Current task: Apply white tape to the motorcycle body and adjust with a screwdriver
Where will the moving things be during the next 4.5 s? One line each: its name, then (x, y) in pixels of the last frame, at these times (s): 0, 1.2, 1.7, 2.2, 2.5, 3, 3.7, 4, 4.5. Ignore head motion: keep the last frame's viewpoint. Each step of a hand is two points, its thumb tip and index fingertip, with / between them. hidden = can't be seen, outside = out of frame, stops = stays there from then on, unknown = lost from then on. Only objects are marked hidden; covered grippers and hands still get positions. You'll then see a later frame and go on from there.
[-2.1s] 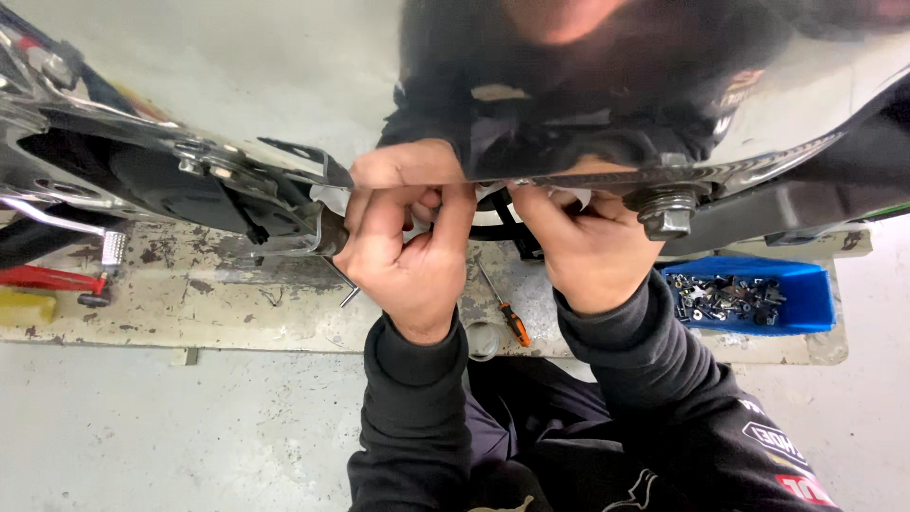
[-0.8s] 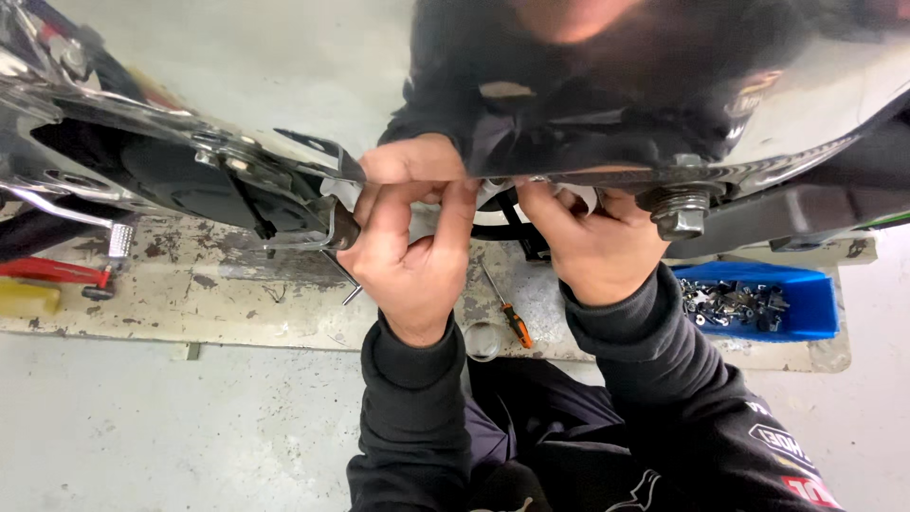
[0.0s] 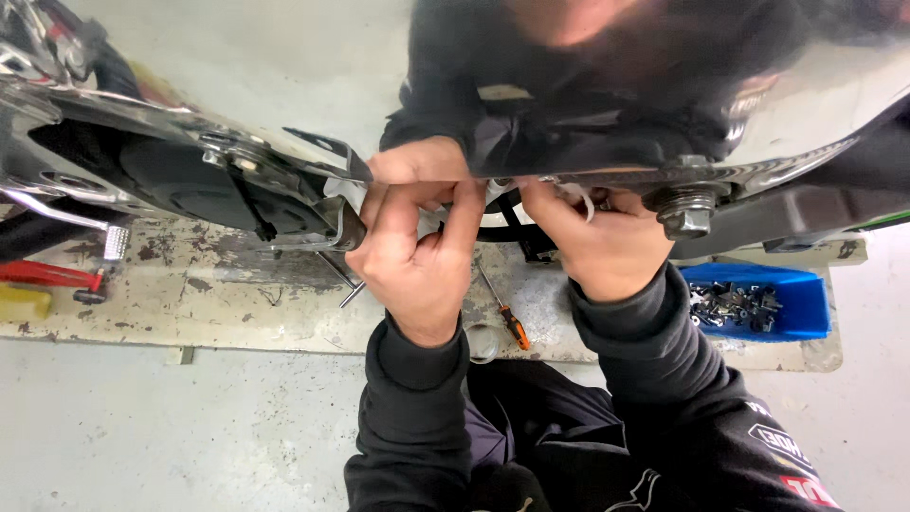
strip of white tape: (574, 196) hidden hidden (529, 166) (521, 173) (517, 176) (510, 182) (508, 178) (509, 173)
left hand: (459, 165)/(449, 198) (452, 169)/(440, 191) (478, 174)/(456, 183) (450, 168)/(448, 183) (496, 217)/(500, 191) (491, 220)/(503, 180) (494, 268)/(456, 191) (488, 248)/(470, 185) (455, 283)/(459, 221)
right hand: (523, 174)/(554, 196) (564, 148)/(601, 112) (572, 169)/(548, 179) (553, 168)/(560, 162) (547, 160)/(551, 167) (534, 151)/(546, 175) (561, 148)/(545, 171) (526, 165)/(534, 189) (576, 215)/(569, 218)

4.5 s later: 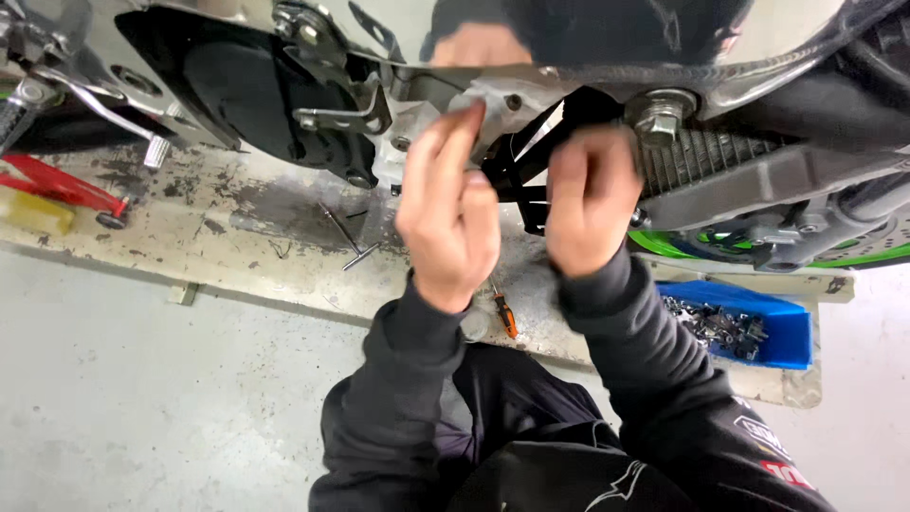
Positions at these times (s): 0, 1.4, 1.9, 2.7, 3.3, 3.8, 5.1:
white tape roll: (473, 326) (538, 290) (533, 289) (553, 280) (537, 275) (524, 244) (474, 285)
left hand: (464, 169)/(476, 111) (527, 275)/(520, 242) (498, 269)/(506, 234) (494, 242)/(484, 236) (483, 230)/(478, 235) (517, 264)/(513, 262) (466, 204)/(465, 188)
right hand: (575, 148)/(569, 157) (581, 317)/(576, 304) (565, 327)/(577, 307) (527, 276)/(533, 256) (538, 289)/(538, 248) (544, 280)/(523, 248) (460, 297)/(460, 290)

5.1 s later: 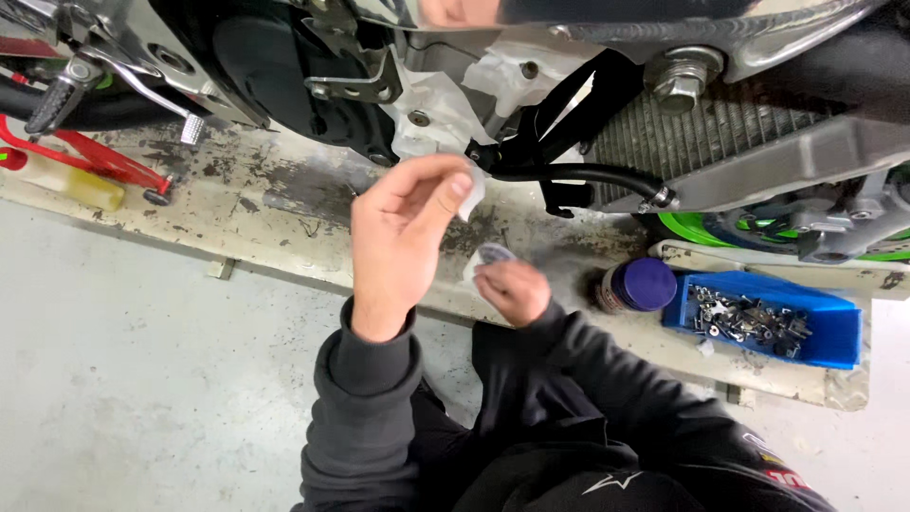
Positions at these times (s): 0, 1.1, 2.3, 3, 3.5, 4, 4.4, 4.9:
white tape roll: (492, 266) hidden hidden hidden hidden hidden hidden (512, 201)
larger torn piece of white tape: (471, 191) hidden (497, 215) (506, 104) (470, 84) (442, 87) (449, 106) (428, 106)
small torn piece of white tape: hidden hidden hidden (563, 164) (544, 148) (544, 114) (515, 132) (535, 124)
left hand: (468, 174)/(469, 158) (510, 242)/(519, 159) (530, 200)/(530, 208) (536, 164)/(502, 94) (533, 151)/(459, 76) (521, 135)/(426, 76) (516, 126)/(443, 96) (485, 119)/(419, 93)
right hand: (476, 276)/(475, 269) (526, 244)/(517, 218) (545, 201)/(546, 198) (572, 170)/(564, 161) (545, 165)/(549, 154) (549, 139)/(555, 130) (536, 131)/(534, 131) (553, 120)/(547, 124)

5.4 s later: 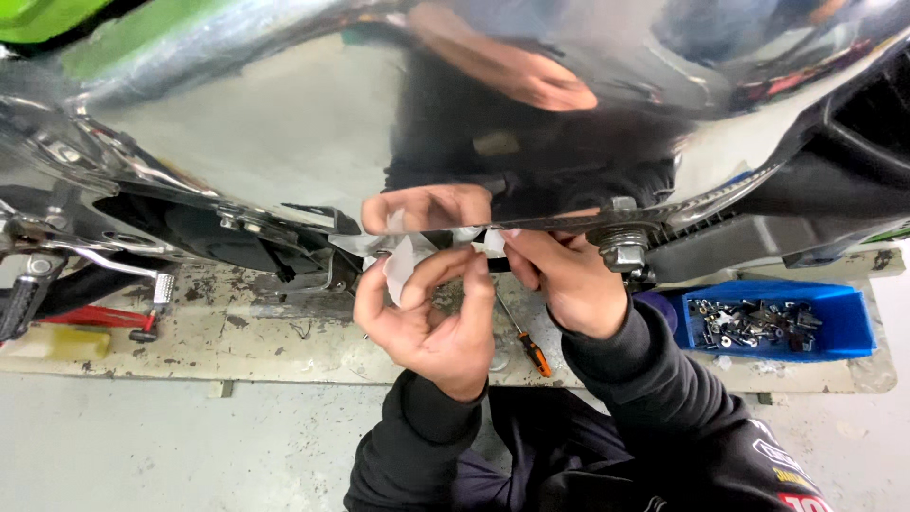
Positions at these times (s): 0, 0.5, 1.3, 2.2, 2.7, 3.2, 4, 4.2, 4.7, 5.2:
larger torn piece of white tape: (400, 267) (409, 259) (433, 273) (415, 272) (409, 290) (420, 287) hidden hidden hidden hidden
small torn piece of white tape: (492, 242) (496, 243) (505, 321) (505, 278) (508, 285) (507, 280) (495, 258) (493, 254) (486, 242) (488, 242)
left hand: (485, 259)/(387, 257) (485, 256)/(398, 248) (488, 305)/(425, 265) (507, 306)/(409, 269) (504, 313)/(406, 287) (499, 299)/(418, 285) (465, 287)/(461, 308) (471, 266)/(475, 306) (478, 245)/(483, 286) (482, 243)/(493, 269)
right hand: (510, 217)/(525, 277) (517, 234)/(531, 274) (514, 318)/(517, 314) (562, 302)/(514, 277) (563, 315)/(512, 280) (548, 271)/(520, 257) (505, 226)/(531, 252) (499, 210)/(548, 264) stops

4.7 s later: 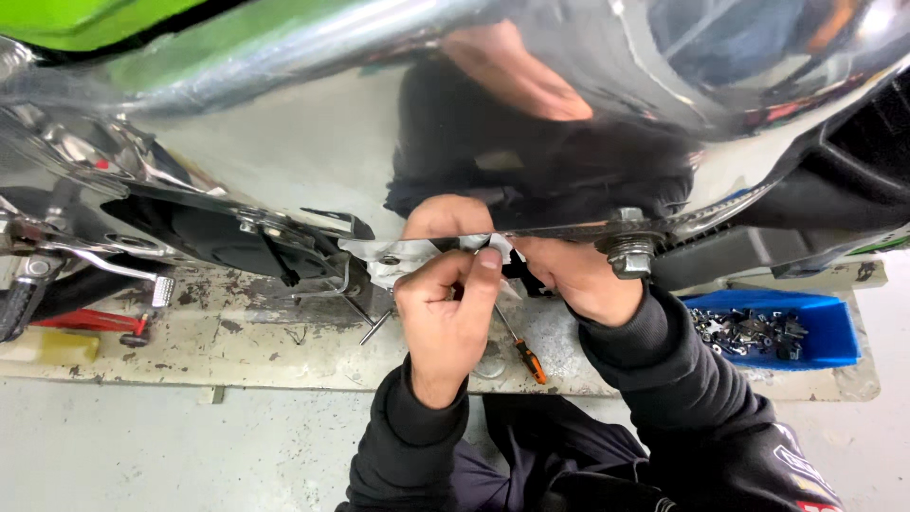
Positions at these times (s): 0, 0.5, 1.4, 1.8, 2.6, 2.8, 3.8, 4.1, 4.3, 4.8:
left hand: (490, 250)/(494, 290) (494, 248)/(504, 273) (502, 244)/(511, 259) stops
right hand: (509, 215)/(564, 266) (506, 221)/(557, 268) (511, 240)/(495, 266) (510, 231)/(506, 237) (524, 228)/(512, 223) (535, 235)/(513, 225) (507, 252)/(489, 232) (506, 252)/(484, 234) (506, 249)/(479, 234) (508, 246)/(478, 238)

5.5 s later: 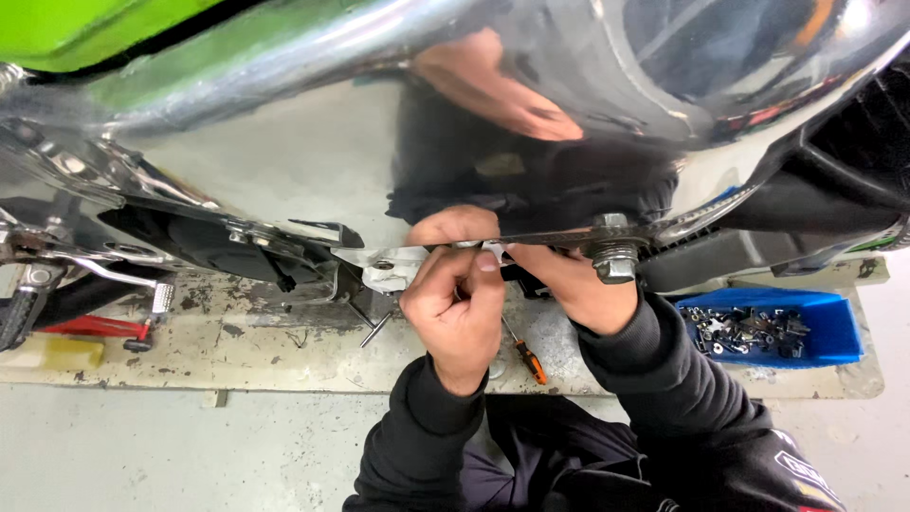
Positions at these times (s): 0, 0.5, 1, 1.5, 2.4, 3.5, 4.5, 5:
orange and black screwdriver: (525, 353) (525, 353) (525, 353) (525, 353) (536, 349) (689, 365) (658, 340) (657, 334)
right hand: (556, 256)/(543, 253) (573, 263)/(565, 263) (549, 274)/(541, 282) (507, 403)/(525, 409) (532, 368)/(540, 349) (731, 422)/(720, 373) (699, 398)/(683, 342) (701, 391)/(682, 338)

